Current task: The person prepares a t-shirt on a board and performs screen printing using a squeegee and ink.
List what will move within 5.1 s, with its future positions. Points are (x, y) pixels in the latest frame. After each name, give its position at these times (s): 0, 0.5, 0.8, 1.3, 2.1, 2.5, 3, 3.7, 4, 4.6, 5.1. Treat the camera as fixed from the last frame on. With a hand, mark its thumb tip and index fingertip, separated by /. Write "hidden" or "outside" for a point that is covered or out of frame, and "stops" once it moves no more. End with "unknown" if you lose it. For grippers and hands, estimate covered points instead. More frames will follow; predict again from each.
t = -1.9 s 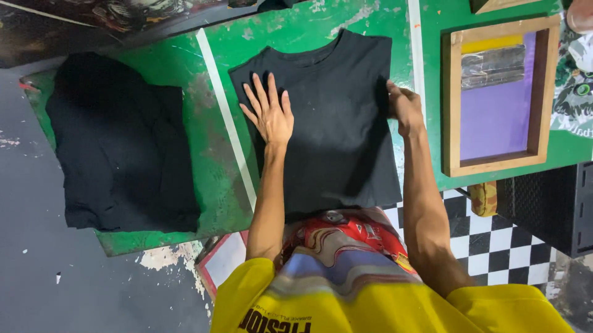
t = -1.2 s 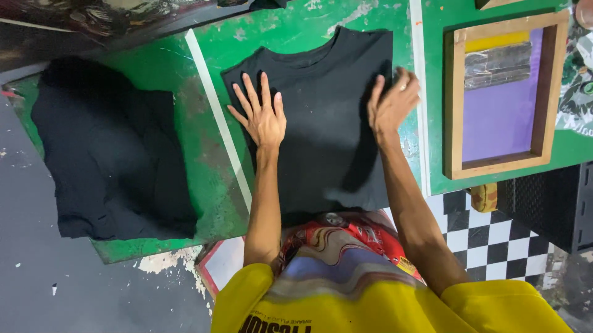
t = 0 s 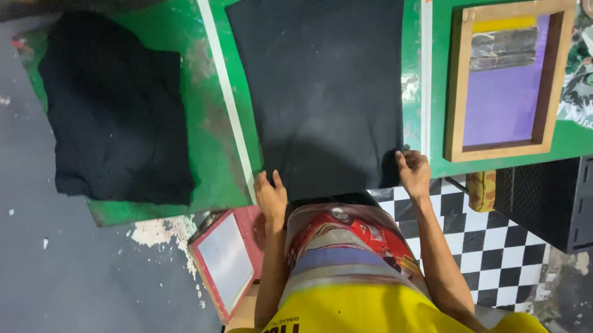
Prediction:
black t-shirt: (324, 88) (327, 107) (323, 102) (326, 97) (299, 132) stops
wooden printing frame with purple screen: (506, 81) (506, 81) (506, 81) (506, 81) (506, 81) (506, 81) (506, 81) (472, 116) (458, 117) (357, 135) (304, 135)
taped squeegee with yellow blade: (504, 44) (504, 44) (504, 44) (504, 44) (504, 44) (504, 44) (504, 44) (504, 44) (468, 87) (351, 103) (291, 104)
left hand: (275, 171)/(263, 170) (268, 163)/(265, 165) (268, 162)/(263, 162) (269, 163)/(252, 155) (308, 81)/(297, 60) (333, 88)/(332, 86) (423, 105)/(418, 101) (422, 120)/(407, 110) (407, 116)/(392, 112) (309, 135)/(302, 127) (262, 136)/(252, 130)
right hand: (398, 151)/(406, 152) (401, 146)/(404, 152) (395, 141)/(398, 146) (397, 145)/(410, 143) (357, 83)/(377, 55) (384, 83)/(391, 82) (477, 106)/(476, 108) (491, 124)/(513, 107) (488, 128)/(510, 107) (394, 142)/(410, 126) (345, 143)/(357, 128)

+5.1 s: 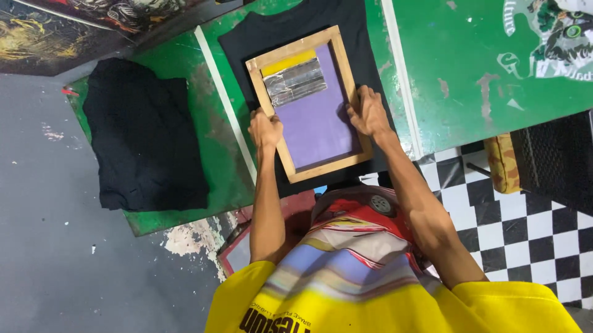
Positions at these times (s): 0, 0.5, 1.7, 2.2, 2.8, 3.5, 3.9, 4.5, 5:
taped squeegee with yellow blade: (294, 78) (293, 80) (291, 78) (295, 78) (292, 67) (316, 152) (296, 75) (318, 155) (296, 71)
left hand: (274, 117)/(265, 114) (274, 118)/(266, 117) (292, 116)/(271, 85) (294, 95)/(301, 72) (293, 80)/(294, 60) (319, 159)/(319, 144) (297, 87)/(299, 71) (321, 162)/(321, 145) (300, 84)/(297, 62)

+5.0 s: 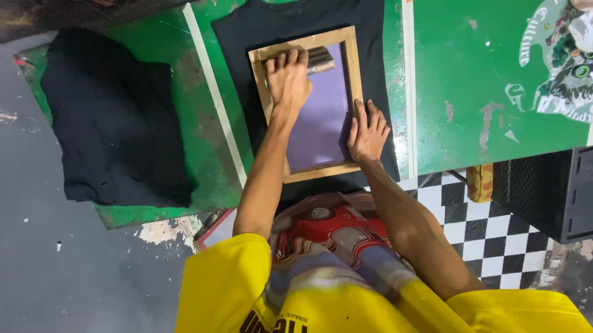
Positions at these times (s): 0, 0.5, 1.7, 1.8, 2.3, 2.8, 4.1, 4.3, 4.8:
wooden printing frame with purple screen: (309, 105) (306, 104) (305, 102) (307, 101) (302, 104) (303, 97) (304, 108) (299, 101) (296, 102)
taped squeegee with yellow blade: (300, 63) (314, 162) (312, 152) (310, 126) (295, 93) (306, 158) (293, 78) stops
left hand: (302, 77)/(302, 52) (316, 173)/(317, 151) (316, 161)/(315, 139) (312, 136)/(314, 113) (300, 108)/(299, 81) (311, 168)/(310, 147) (301, 152)/(291, 123) (302, 165)/(282, 140) (284, 174)/(277, 155)
right hand: (355, 121)/(358, 101) (354, 119)/(357, 100) (352, 117)/(356, 98) (352, 118)/(356, 98) (350, 119)/(353, 101) (346, 113)/(350, 93) (348, 119)/(354, 99) (344, 136)/(348, 112) (337, 164)/(338, 144)

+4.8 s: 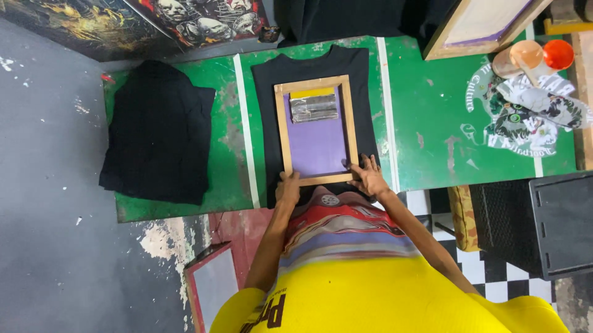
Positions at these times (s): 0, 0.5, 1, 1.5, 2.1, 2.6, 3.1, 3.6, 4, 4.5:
taped squeegee with yellow blade: (313, 105) (315, 102) (315, 98) (316, 100) (317, 101) (314, 106) (312, 109) (311, 100) (312, 108) (317, 151)
left hand: (301, 194)/(297, 176) (297, 186)/(297, 176) (294, 180)/(296, 168) (295, 183)/(296, 171) (297, 186)/(299, 173) (303, 170)/(300, 153) (307, 131)/(315, 106) (306, 120)/(312, 96) (312, 129)/(315, 104) (316, 163)/(320, 141)
right hand: (348, 183)/(349, 166) (353, 180)/(354, 168) (354, 176)/(358, 162) (354, 176)/(357, 165) (355, 180)/(358, 168) (347, 173)/(354, 156) (346, 134)/(347, 121) stops

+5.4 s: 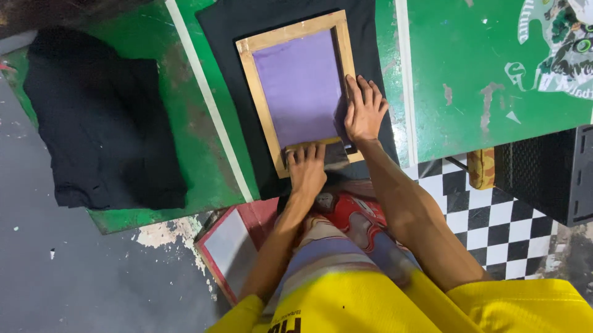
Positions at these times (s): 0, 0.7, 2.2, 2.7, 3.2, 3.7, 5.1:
taped squeegee with yellow blade: (316, 156) (304, 86) (314, 137) (305, 67) (314, 146) (307, 65) (295, 59)
left hand: (316, 162)/(318, 142) (305, 100)/(306, 70) (316, 150)/(317, 122) (304, 80)/(307, 51) (314, 155)/(317, 131) (306, 82)/(310, 46) (281, 167)/(278, 151)
right hand: (353, 106)/(351, 79) (353, 107)/(352, 81) (352, 106)/(351, 80) (352, 107)/(352, 81) (352, 107)/(351, 81) (354, 111)/(353, 85) (344, 157)/(343, 136)

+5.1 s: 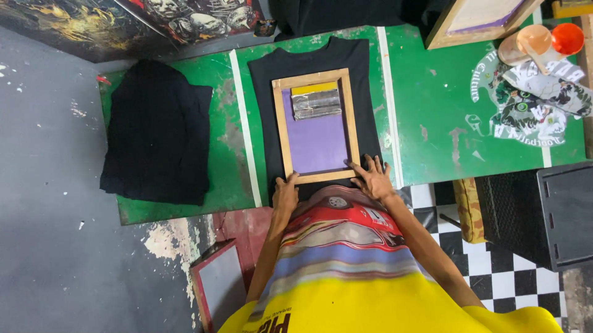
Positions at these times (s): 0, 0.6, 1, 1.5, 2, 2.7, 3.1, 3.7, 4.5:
taped squeegee with yellow blade: (316, 101) (317, 100) (318, 99) (317, 99) (316, 103) (315, 105) (310, 108) (311, 99) (312, 116)
left hand: (297, 188)/(295, 173) (297, 185)/(297, 172) (291, 187)/(295, 168) (299, 184)/(296, 169) (298, 191)/(296, 180) (309, 161)/(304, 143) (305, 124)/(316, 102) (310, 113)/(316, 89) (312, 130)/(318, 108)
right hand: (351, 180)/(351, 162) (351, 180)/(356, 164) (354, 178)/(359, 162) (356, 175)/(358, 162) (352, 184)/(353, 170) (346, 162)/(354, 143) (343, 137)/(347, 121) (346, 136)/(347, 120) (350, 135)/(349, 119)

